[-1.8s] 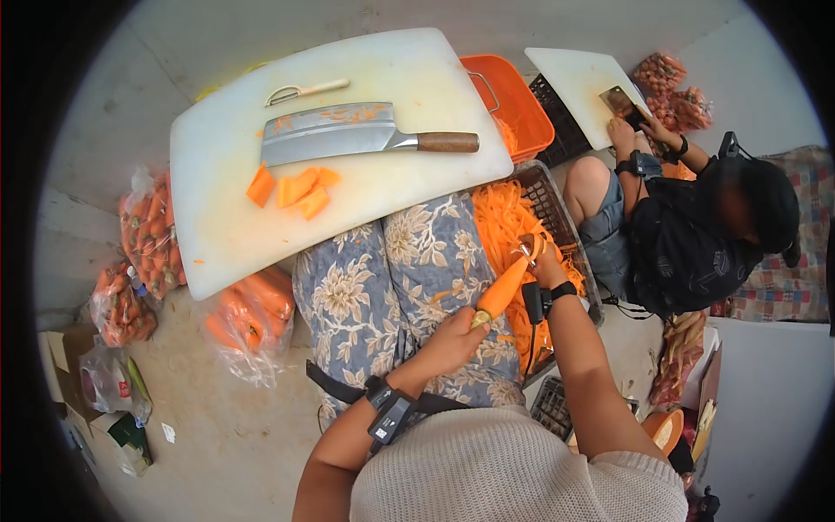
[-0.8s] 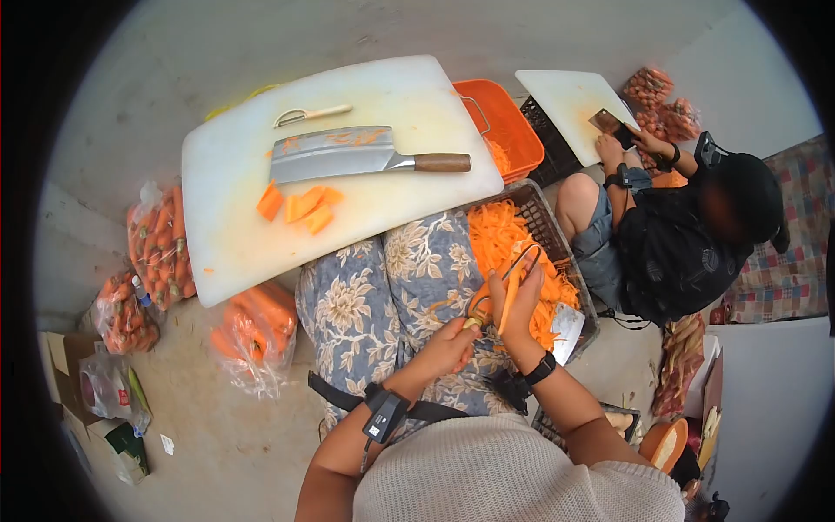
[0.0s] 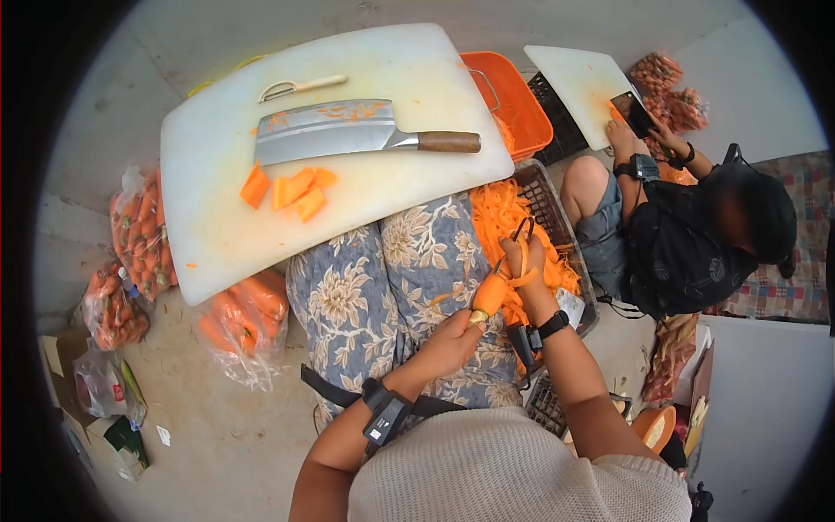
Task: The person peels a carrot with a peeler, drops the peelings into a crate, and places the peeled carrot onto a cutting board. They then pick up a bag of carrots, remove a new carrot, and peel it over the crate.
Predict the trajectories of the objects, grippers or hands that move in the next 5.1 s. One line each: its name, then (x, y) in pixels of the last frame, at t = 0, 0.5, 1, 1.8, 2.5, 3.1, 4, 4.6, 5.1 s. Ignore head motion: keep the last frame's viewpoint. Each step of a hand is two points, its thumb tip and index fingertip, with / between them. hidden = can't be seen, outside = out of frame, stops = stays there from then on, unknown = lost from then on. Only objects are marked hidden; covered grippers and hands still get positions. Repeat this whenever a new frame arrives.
metal loop peeler: (514, 247) (518, 245) (523, 246) (548, 262) (505, 246) (519, 240) (539, 263) (506, 259) (512, 248)
right hand: (502, 237)/(515, 242) (512, 230)/(516, 236) (521, 228)/(520, 235) (536, 254)/(544, 251) (487, 242)/(514, 224) (506, 225)/(518, 232) (536, 250)/(539, 253) (490, 257)/(516, 242) (493, 239)/(514, 236)

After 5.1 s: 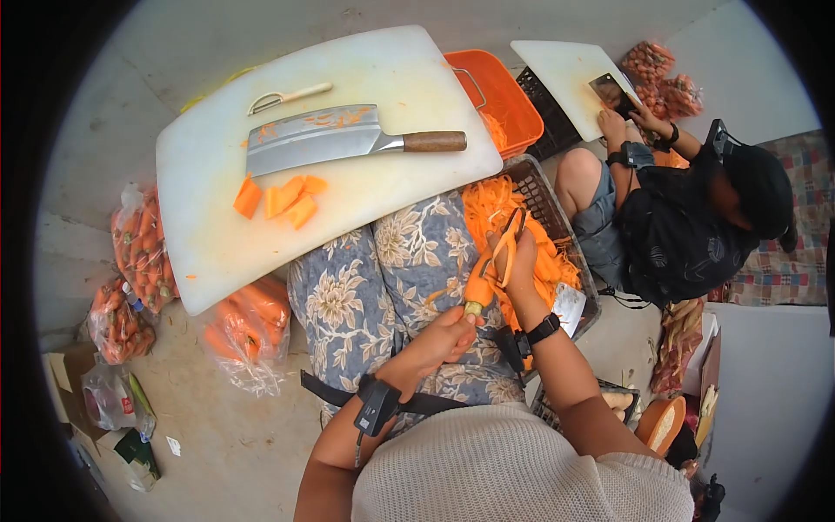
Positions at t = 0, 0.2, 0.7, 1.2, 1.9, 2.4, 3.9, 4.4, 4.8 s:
metal loop peeler: (505, 243) (506, 235) (515, 230) (548, 236) (494, 246) (510, 227) (498, 251) (505, 232) (517, 219)
right hand: (486, 235)/(507, 231) (491, 228)/(503, 229) (508, 216)/(517, 221) (549, 225)/(552, 230) (477, 242)/(500, 229) (503, 212)/(510, 223) (478, 252)/(507, 238) (492, 222)/(506, 222) (507, 208)/(517, 214)

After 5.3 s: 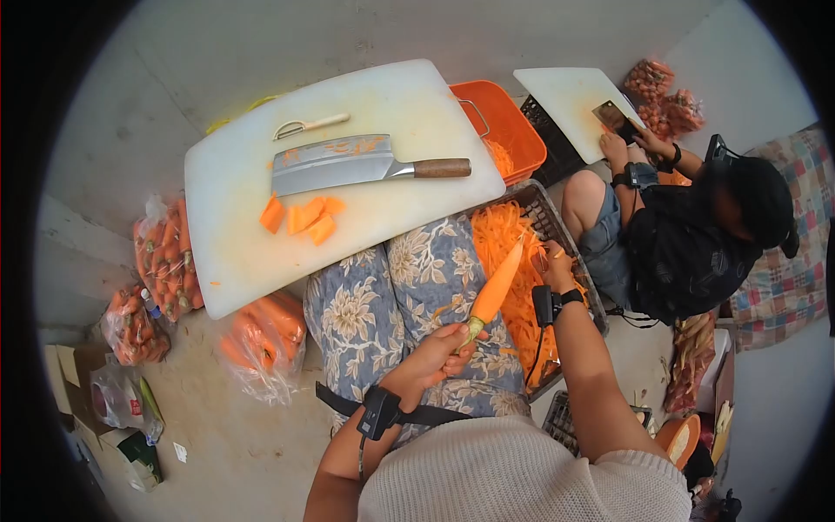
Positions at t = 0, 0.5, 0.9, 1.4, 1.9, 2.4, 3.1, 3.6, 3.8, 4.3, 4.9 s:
whole carrot with green stem: (497, 284) (496, 283) (489, 296) (480, 299) (483, 298) (493, 293) (489, 297) (483, 304) (483, 302) (485, 298) (496, 293)
metal loop peeler: (549, 254) (533, 271) (515, 268) (498, 266) (498, 263) (520, 252) (517, 267) (503, 272) (501, 269) (505, 254) (538, 256)
right hand: (546, 241)/(543, 246) (528, 242)/(515, 244) (501, 270)/(513, 265) (483, 266)/(502, 263) (482, 263)/(502, 261) (521, 234)/(528, 243) (502, 263)/(520, 263) (485, 269)/(505, 266) (487, 264)/(503, 258) (492, 250)/(505, 258) (531, 247)/(537, 257)

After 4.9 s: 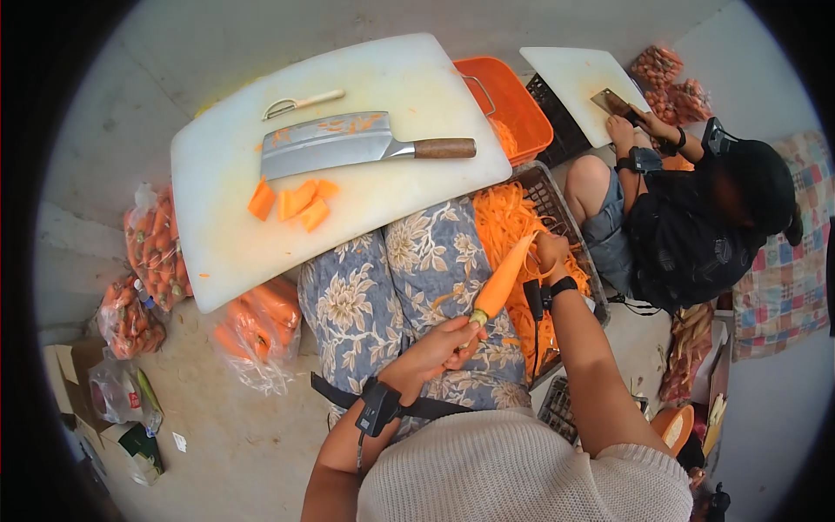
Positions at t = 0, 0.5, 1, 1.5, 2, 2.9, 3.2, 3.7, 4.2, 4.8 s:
whole carrot with green stem: (500, 282) (494, 278) (485, 294) (485, 290) (485, 293) (495, 278) (495, 278) (485, 292) (492, 285) (499, 283)
metal loop peeler: (541, 241) (547, 265) (504, 262) (503, 252) (500, 251) (537, 244) (538, 247) (505, 256) (521, 237) (529, 231)
right hand: (535, 231)/(541, 242) (540, 251)/(546, 257) (485, 267)/(510, 258) (489, 252)/(505, 248) (489, 254)/(504, 253) (536, 233)/(536, 243) (526, 243)/(535, 241) (488, 255)/(504, 253) (511, 228)/(521, 235) (525, 224)/(525, 235)

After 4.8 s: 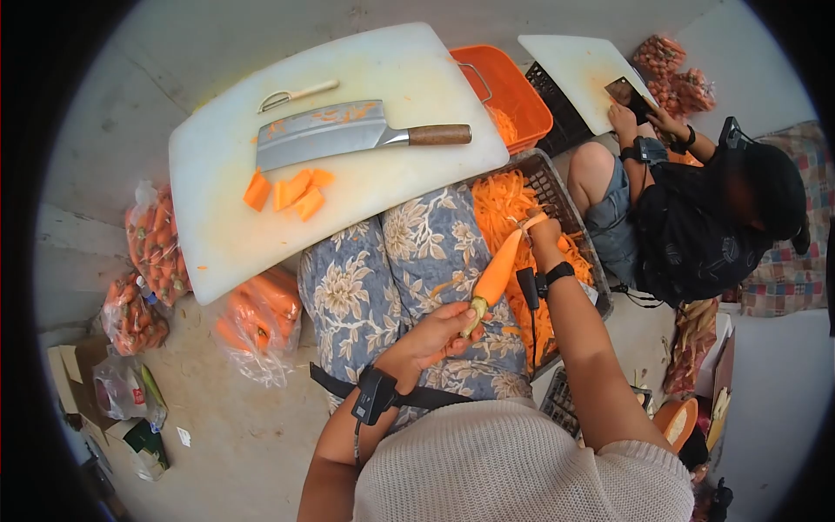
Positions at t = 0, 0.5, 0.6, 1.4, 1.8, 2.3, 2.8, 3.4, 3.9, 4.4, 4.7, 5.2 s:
whole carrot with green stem: (497, 270) (491, 265) (492, 264) (480, 274) (484, 274) (494, 265) (502, 271) (482, 283) (483, 276) (489, 271) stops
metal loop peeler: (530, 219) (546, 239) (540, 242) (498, 235) (519, 222) (523, 220) (528, 220) (502, 257) (506, 226) (521, 218) (527, 219) (537, 228)
left hand: (474, 309)/(489, 317) (471, 308)/(491, 310) (474, 307)/(492, 311) (474, 303)/(484, 314) (475, 308)/(483, 318) (474, 308)/(481, 318) (473, 312)/(480, 322) (467, 306)/(483, 322) (469, 306)/(478, 323) (471, 307)/(480, 322) (471, 307)/(480, 322) (466, 312)/(474, 327)
right hand: (526, 212)/(526, 223) (536, 228)/(545, 233) (529, 232)/(540, 234) (481, 234)/(501, 232) (504, 220)/(519, 220) (526, 205)/(526, 210) (532, 207)/(530, 213) (483, 260)/(505, 244) (489, 229)/(504, 228) (511, 209)/(517, 220) (525, 204)/(526, 218) (531, 216)/(543, 224)

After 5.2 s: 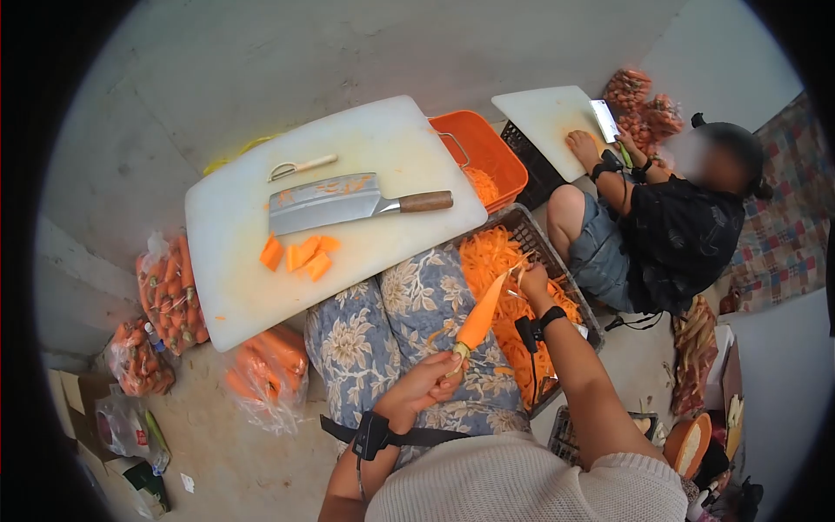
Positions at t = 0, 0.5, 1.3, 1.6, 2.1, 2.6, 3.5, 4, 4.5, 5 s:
whole carrot with green stem: (480, 315) (474, 298) (500, 304) (518, 313) (534, 315) (549, 274) (542, 271) hidden hidden hidden
metal loop peeler: (521, 277) (515, 317) (554, 327) (570, 336) (583, 338) (573, 309) (558, 288) (517, 291) (525, 288) hidden
left hand: (458, 354)/(466, 367) (472, 361)/(477, 357) (485, 302)/(487, 298) (466, 263)/(476, 260) (465, 266)/(472, 273) (444, 311)/(431, 296) (454, 337)/(452, 333) (391, 335)/(406, 316) (269, 409)/(271, 406) (249, 401)/(250, 397)
right hand: (514, 267)/(526, 272) (498, 325)/(512, 317) (535, 338)/(548, 323) (551, 347)/(566, 331) (565, 343)/(578, 337) (562, 293)/(575, 296) (542, 295)/(554, 284) (499, 305)/(509, 285) (505, 299)/(517, 286) (509, 309)/(519, 311)

